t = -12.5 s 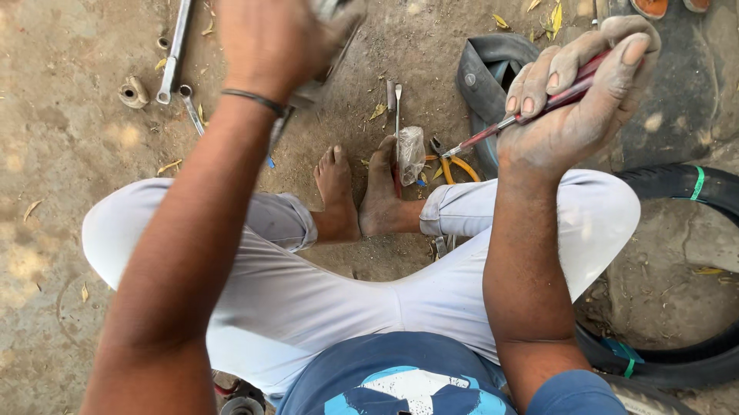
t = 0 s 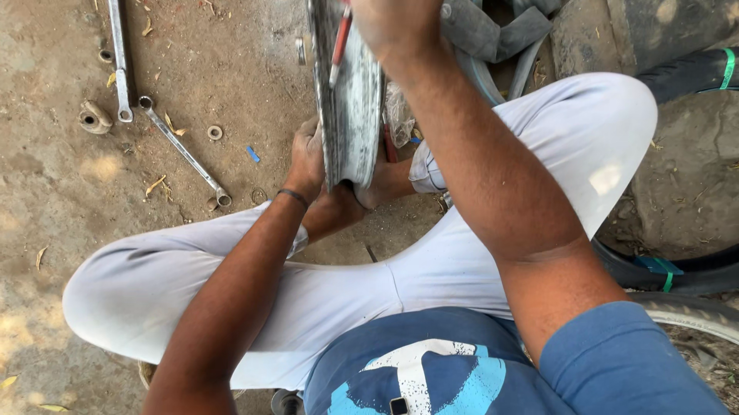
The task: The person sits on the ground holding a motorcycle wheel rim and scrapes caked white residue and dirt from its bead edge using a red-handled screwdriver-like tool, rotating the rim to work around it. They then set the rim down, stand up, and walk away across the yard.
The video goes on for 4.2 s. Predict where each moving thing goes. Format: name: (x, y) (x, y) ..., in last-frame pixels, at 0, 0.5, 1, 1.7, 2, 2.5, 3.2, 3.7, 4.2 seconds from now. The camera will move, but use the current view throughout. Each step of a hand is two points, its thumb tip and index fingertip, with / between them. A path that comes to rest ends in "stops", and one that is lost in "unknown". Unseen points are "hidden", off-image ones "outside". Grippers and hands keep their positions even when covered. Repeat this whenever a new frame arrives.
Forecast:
silver motorcycle wheel rim: (350, 86) (361, 148) (355, 113) (351, 147) (356, 165) (344, 39) (337, 30) (343, 22) (336, 5)
red-handled screwdriver: hidden (332, 75) (335, 79) (338, 83) (370, 50) outside (413, 126) (404, 72) (410, 57)
left hand: (326, 117)/(341, 125) (325, 75)/(346, 80) (341, 133)/(343, 139) (323, 125)/(327, 136) (336, 110)/(354, 120) (299, 53)/(310, 47) (343, 67)/(332, 32) (346, 71)/(341, 44) (344, 66)/(341, 43)

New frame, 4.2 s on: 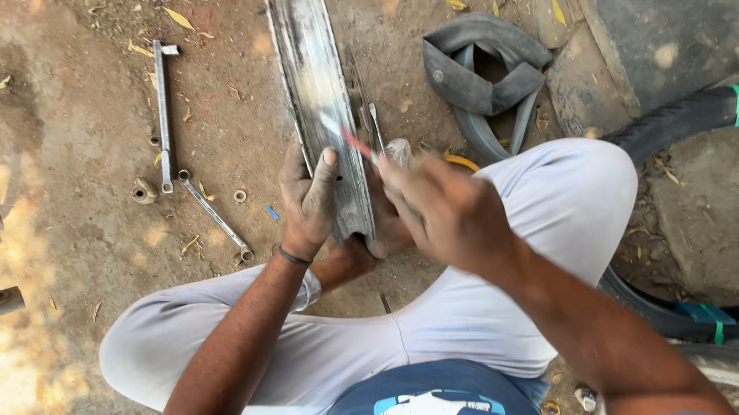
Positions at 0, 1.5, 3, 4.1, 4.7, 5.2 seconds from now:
silver motorcycle wheel rim: (321, 106) (320, 111) (326, 102) (333, 124) (328, 111) (324, 115)
red-handled screwdriver: (372, 156) (398, 183) (381, 155) (369, 125) (366, 178) (346, 126)
left hand: (330, 154)/(329, 133) (319, 101)/(286, 50) (320, 118)/(292, 78) (324, 99)/(310, 67) (289, 104)/(317, 78) (290, 103)/(322, 84)
right hand: (374, 177)/(370, 151) (397, 194)/(396, 158) (399, 189)/(389, 163) (377, 159)/(368, 131) (359, 181)/(352, 152) (352, 162)/(348, 134)

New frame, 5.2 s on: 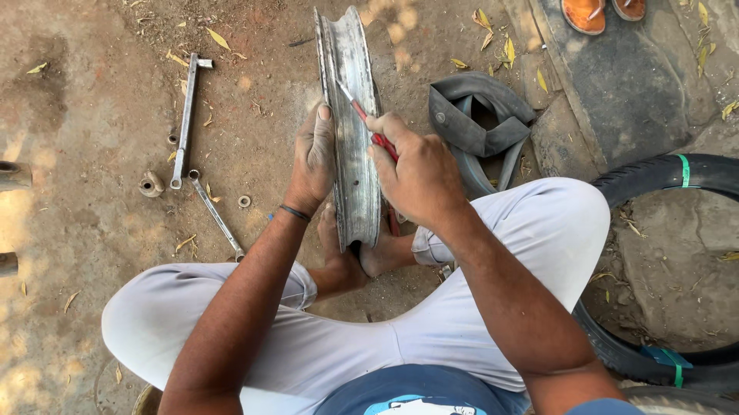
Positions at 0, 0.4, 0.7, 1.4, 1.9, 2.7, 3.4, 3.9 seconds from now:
silver motorcycle wheel rim: (350, 127) (351, 118) (353, 121) (354, 122) (356, 120) (358, 117) (352, 101) (360, 119)
red-handled screwdriver: (374, 134) (364, 160) (375, 184) (376, 190) (375, 181) (383, 169) (372, 132) (436, 200)
left hand: (324, 111)/(351, 102) (349, 134)/(339, 99) (363, 156)/(330, 106) (361, 149)/(335, 106) (363, 147)/(336, 106) (351, 134)/(338, 104) (357, 132)/(350, 104) (390, 120)/(364, 87)
right hand: (374, 165)/(374, 141) (379, 207)/(377, 179) (379, 221)/(379, 193) (378, 215)/(378, 188) (378, 213)/(377, 183) (379, 184)/(380, 161) (374, 171)/(371, 145) (439, 222)/(441, 197)

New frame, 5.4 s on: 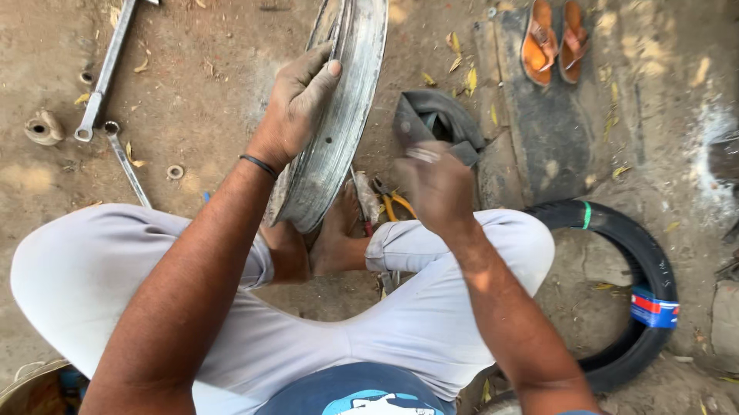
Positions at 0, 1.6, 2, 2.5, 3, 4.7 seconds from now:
silver motorcycle wheel rim: (329, 110) (318, 122) stops
left hand: (334, 66)/(335, 44) (245, 103)/(219, 65) (238, 62)/(213, 20) (237, 175)/(198, 141) (288, 135)/(252, 111) outside
right hand: (424, 159)/(431, 157) (437, 67)/(443, 57) (459, 80)/(456, 67) (413, 200)/(419, 199) outside unknown

